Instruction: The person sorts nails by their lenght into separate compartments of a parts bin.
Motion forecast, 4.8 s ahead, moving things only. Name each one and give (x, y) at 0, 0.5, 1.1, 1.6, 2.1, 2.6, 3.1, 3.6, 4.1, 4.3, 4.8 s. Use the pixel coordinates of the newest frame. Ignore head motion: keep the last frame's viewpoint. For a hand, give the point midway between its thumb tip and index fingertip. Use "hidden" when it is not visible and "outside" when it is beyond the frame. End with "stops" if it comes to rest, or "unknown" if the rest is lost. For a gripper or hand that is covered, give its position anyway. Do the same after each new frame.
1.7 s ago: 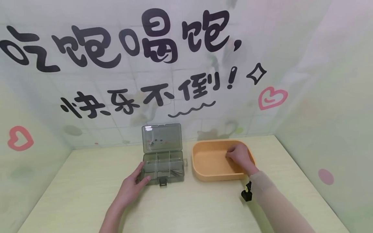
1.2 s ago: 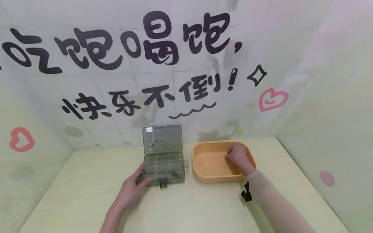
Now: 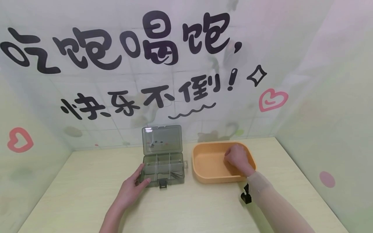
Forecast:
small dark nail: hidden (218, 153) (204, 150) (188, 153) (172, 160) (163, 163) hidden hidden hidden hidden hidden
right hand: (223, 159) (214, 155) (200, 153) (184, 156) (168, 162) (159, 165) (161, 162) (177, 154) (198, 148) (205, 149) (225, 151)

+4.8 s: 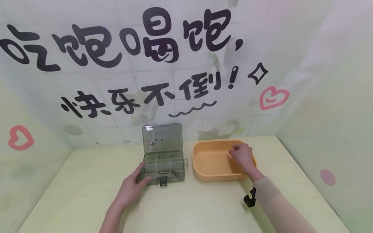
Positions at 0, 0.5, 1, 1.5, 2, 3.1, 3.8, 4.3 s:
small dark nail: hidden hidden hidden (233, 154) (225, 156) (203, 153) (179, 156) (163, 161)
right hand: (226, 149) (232, 155) (234, 154) (231, 154) (221, 157) (198, 154) (175, 156) (160, 162)

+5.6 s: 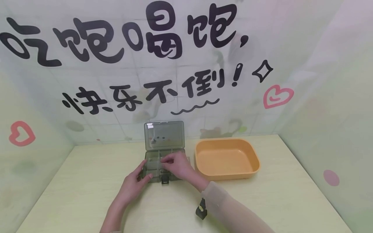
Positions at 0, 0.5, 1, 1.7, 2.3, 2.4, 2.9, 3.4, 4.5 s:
translucent gray parts bin with hinged lid: (165, 154) (165, 154) (165, 154) (164, 153) (164, 155) (164, 155) (164, 158) (164, 160) (165, 165)
right hand: (156, 164) (167, 152) (182, 139) (177, 132) (176, 134) (176, 135) (177, 131) (175, 134) (168, 166)

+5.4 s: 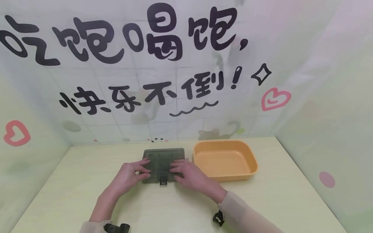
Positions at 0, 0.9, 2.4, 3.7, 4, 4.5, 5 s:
right hand: (167, 174) (162, 178) (160, 178) (159, 176) (158, 175) stops

